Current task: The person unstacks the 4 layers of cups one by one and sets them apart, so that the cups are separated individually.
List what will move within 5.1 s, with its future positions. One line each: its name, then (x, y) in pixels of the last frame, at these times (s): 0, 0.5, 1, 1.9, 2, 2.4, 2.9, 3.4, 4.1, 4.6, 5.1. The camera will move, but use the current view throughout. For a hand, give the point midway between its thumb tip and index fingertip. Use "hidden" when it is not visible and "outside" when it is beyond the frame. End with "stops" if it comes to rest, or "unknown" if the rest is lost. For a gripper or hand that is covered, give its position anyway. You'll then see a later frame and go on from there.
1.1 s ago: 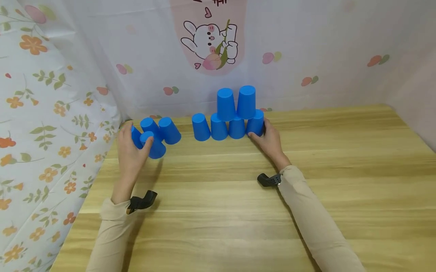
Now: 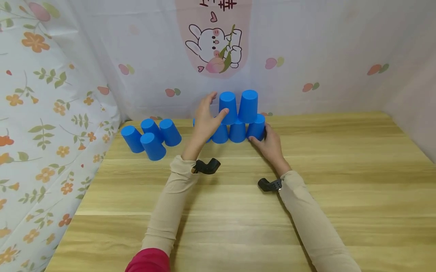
blue plastic cup: (228, 107) (228, 108) (225, 108) (202, 117) (196, 119) (171, 116) (122, 130) (119, 145) (133, 152) stops
left hand: (224, 100) (229, 98) (227, 98) (201, 109) (195, 110) (168, 108) (116, 120) (112, 134) (128, 143) (131, 145) (125, 143)

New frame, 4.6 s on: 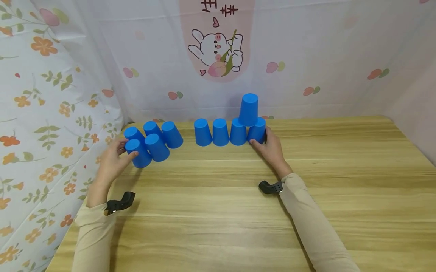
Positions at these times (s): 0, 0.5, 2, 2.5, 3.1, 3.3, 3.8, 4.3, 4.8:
blue plastic cup: (249, 110) (249, 110) (249, 110) (249, 110) (247, 109) (241, 109) (205, 109) (178, 119) (176, 141)
left hand: (133, 146) (127, 144) (220, 116) (248, 97) (251, 99) (245, 98) (207, 98) (178, 109) (176, 132)

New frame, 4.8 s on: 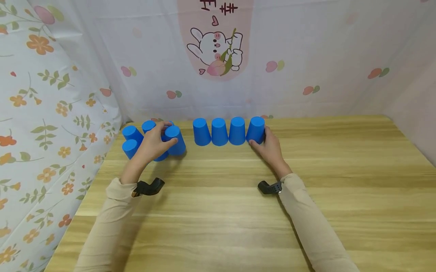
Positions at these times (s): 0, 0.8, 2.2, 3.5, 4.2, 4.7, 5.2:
blue plastic cup: (202, 131) (202, 131) (203, 131) (195, 140) (182, 157) (160, 171) (146, 170)
left hand: (175, 131) (175, 135) (202, 124) (192, 129) (181, 151) (153, 165) (137, 169)

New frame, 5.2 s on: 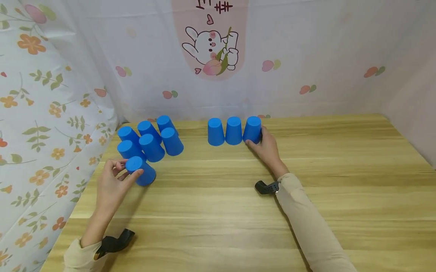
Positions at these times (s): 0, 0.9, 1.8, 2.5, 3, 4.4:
left hand: (133, 170) (132, 164) (163, 154) (205, 132) (210, 125) (215, 123)

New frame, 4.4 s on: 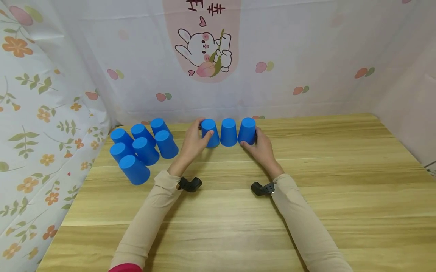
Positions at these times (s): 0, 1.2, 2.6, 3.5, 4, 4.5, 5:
blue plastic cup: (211, 133) (188, 148) (159, 164) (160, 165) (157, 163) stops
left hand: (210, 125) (188, 140) (156, 157) (158, 154) (206, 160) (225, 130) (228, 126)

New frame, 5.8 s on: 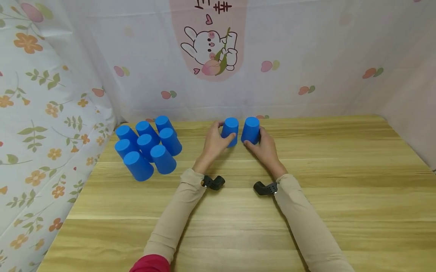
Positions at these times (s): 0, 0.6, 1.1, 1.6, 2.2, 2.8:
blue plastic cup: (230, 132) (222, 130) (201, 142) (190, 152) (182, 153) (183, 152)
left hand: (232, 127) (225, 126) (204, 136) (192, 147) (180, 148) (191, 146)

